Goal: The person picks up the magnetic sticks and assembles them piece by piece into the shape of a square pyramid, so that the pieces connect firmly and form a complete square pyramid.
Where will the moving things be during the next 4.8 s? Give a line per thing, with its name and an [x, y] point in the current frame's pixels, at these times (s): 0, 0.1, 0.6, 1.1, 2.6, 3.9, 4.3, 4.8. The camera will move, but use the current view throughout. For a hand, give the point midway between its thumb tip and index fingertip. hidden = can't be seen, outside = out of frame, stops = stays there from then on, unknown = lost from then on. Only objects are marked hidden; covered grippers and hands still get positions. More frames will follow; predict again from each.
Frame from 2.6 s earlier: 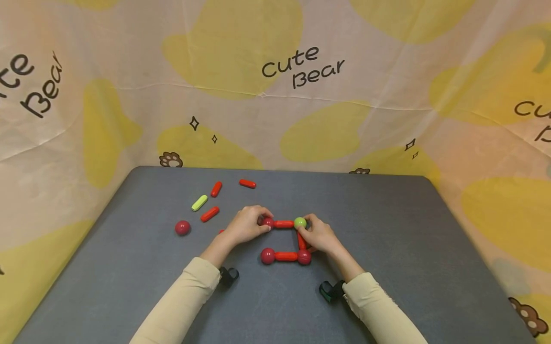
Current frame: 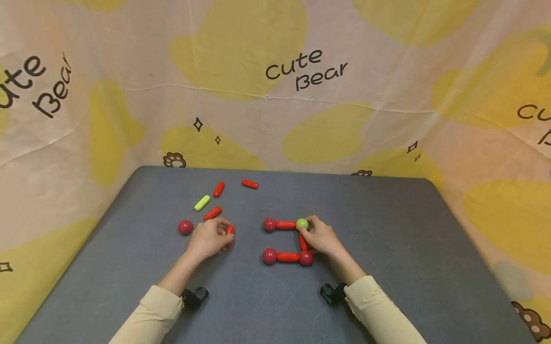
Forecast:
red magnetic stick: [228, 237] [232, 236] [248, 236] [262, 238] [271, 240] [272, 234] stops
left hand: [227, 232] [231, 231] [245, 232] [258, 234] [266, 237] [244, 217] [222, 203] [218, 205]

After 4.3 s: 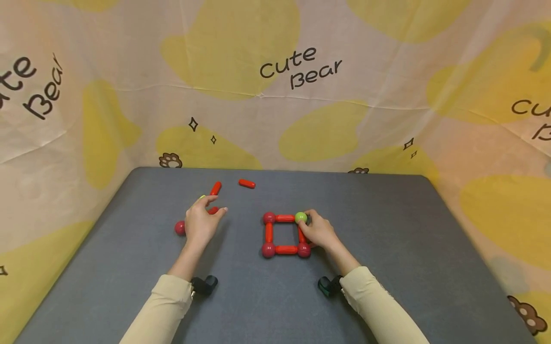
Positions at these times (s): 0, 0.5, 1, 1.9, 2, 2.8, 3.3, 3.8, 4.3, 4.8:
red magnetic stick: [213, 211] [213, 211] [215, 212] [232, 210] [234, 211] [265, 233] [269, 241] [269, 240] [269, 239] [275, 242]
left hand: [218, 203] [214, 205] [214, 212] [231, 212] [233, 212] [266, 236] [269, 242] [264, 240] [263, 216] [267, 218]
right hand: [298, 218] [298, 218] [298, 219] [298, 219] [298, 219] [299, 219] [299, 219] [299, 221] [299, 235] [300, 233]

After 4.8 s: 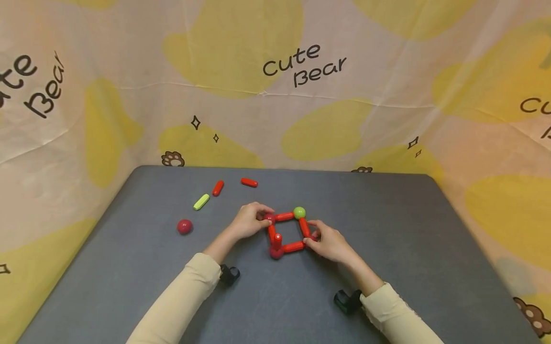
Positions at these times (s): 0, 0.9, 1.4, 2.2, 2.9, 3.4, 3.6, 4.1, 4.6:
red magnetic ball: [269, 220] [264, 233] stops
red magnetic stick: [272, 233] [277, 244] stops
red magnetic stick: [277, 242] [292, 246] stops
lime green magnetic stick: [201, 202] [201, 202] [201, 202] [201, 202] [203, 199] [204, 195] [209, 192] [233, 197] [251, 208]
left hand: [269, 218] [262, 234] [253, 221] [203, 185] [199, 199] [199, 196] [205, 191] [231, 197] [250, 210]

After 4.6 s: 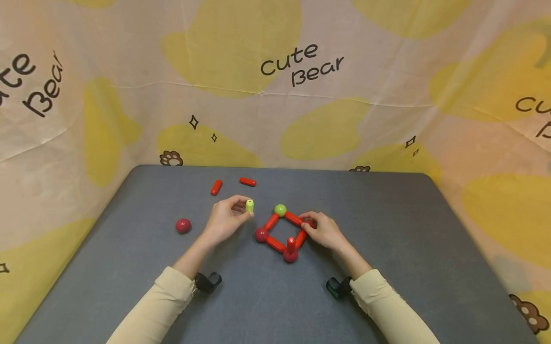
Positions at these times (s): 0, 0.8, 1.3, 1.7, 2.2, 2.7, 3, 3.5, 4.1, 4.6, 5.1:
red magnetic ball: [262, 235] [262, 235] [262, 235] [262, 236] [263, 237] [264, 243] [267, 246] [277, 252] [281, 253] stops
red magnetic stick: [275, 245] [275, 245] [275, 245] [276, 244] [275, 243] [281, 245] [284, 245] [292, 241] stops
red magnetic stick: [291, 246] [291, 246] [291, 246] [291, 245] [291, 244] [299, 241] [302, 236] [307, 225] stops
lime green magnetic stick: [250, 206] [262, 224] [262, 224] [262, 225] [261, 224] [263, 231] [266, 235] [277, 241] [281, 242] stops
left hand: [249, 209] [261, 227] [261, 227] [254, 230] [256, 233] [259, 241] [262, 245] [270, 251] [268, 250] [240, 206] [220, 182]
right hand: [298, 222] [298, 223] [299, 220] [310, 224] [299, 245] [296, 239] [297, 236] [301, 231] stops

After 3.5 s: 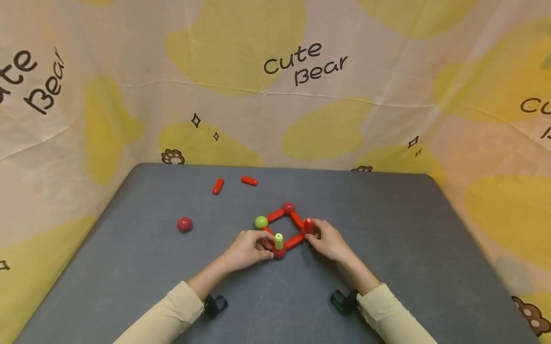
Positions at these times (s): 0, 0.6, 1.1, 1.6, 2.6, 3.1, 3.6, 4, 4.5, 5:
red magnetic stick: [219, 186] [219, 186] [219, 186] [219, 186] [220, 184] [223, 183] [233, 182] [246, 187] [257, 209] [261, 217]
left hand: [271, 251] [270, 250] [242, 205] [221, 181] [215, 184] [216, 185] [229, 185] [243, 190] [255, 211] [259, 220]

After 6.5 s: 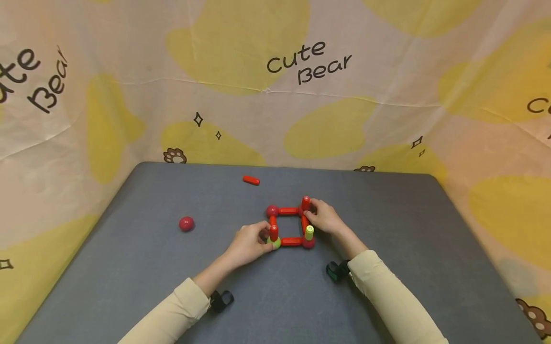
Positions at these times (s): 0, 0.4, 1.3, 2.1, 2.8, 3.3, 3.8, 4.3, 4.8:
red magnetic ball: [308, 243] [310, 242] [310, 242] [314, 230] stops
red magnetic stick: [306, 204] [304, 203] [304, 203] [289, 202] stops
lime green magnetic stick: [309, 233] [310, 232] [310, 232] [314, 221] stops
red magnetic stick: [274, 232] [275, 234] [275, 234] [290, 245] stops
left hand: [270, 242] [267, 240] [271, 210] [264, 227] [259, 203] [248, 177] [247, 175] [250, 180] [247, 180]
right hand: [302, 210] [306, 211] [306, 235] [311, 231] [309, 228] stops

